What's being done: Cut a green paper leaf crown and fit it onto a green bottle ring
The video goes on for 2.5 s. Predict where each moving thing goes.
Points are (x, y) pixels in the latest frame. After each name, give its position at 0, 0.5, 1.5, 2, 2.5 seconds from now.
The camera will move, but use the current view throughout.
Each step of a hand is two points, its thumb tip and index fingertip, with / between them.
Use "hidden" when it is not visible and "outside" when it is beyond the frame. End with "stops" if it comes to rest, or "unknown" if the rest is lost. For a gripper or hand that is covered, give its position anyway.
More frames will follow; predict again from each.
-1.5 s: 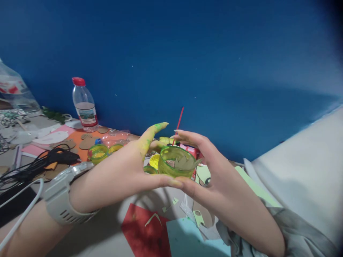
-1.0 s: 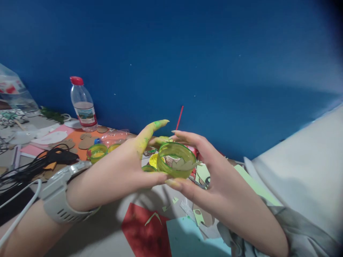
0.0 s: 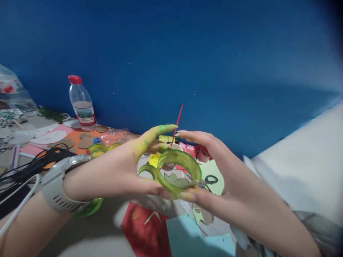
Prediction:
green plastic ring with paper leaf crown: (178, 171) (172, 158) (168, 142) (179, 136) (172, 140)
left hand: (172, 192)/(178, 126) (170, 163)/(162, 122) (167, 158)/(157, 117) (162, 154)/(157, 116) (163, 154)/(167, 143)
right hand: (175, 168)/(175, 131) (184, 183)/(186, 133) (178, 155)/(178, 147) (185, 148)/(188, 135) (182, 155)/(181, 135)

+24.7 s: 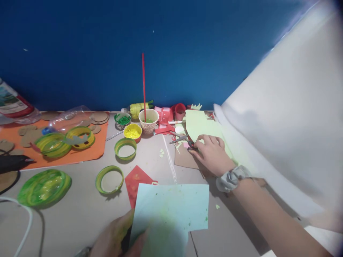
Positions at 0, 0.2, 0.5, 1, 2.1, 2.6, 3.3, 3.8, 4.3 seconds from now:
light blue paper sheet: hidden (165, 211) (163, 206) (157, 243) (163, 215) (161, 205) (154, 205) (155, 204) (159, 205)
black-handled scissors: (188, 140) (188, 140) (187, 139) (186, 143) hidden (193, 135) (204, 135) (202, 143) (199, 144)

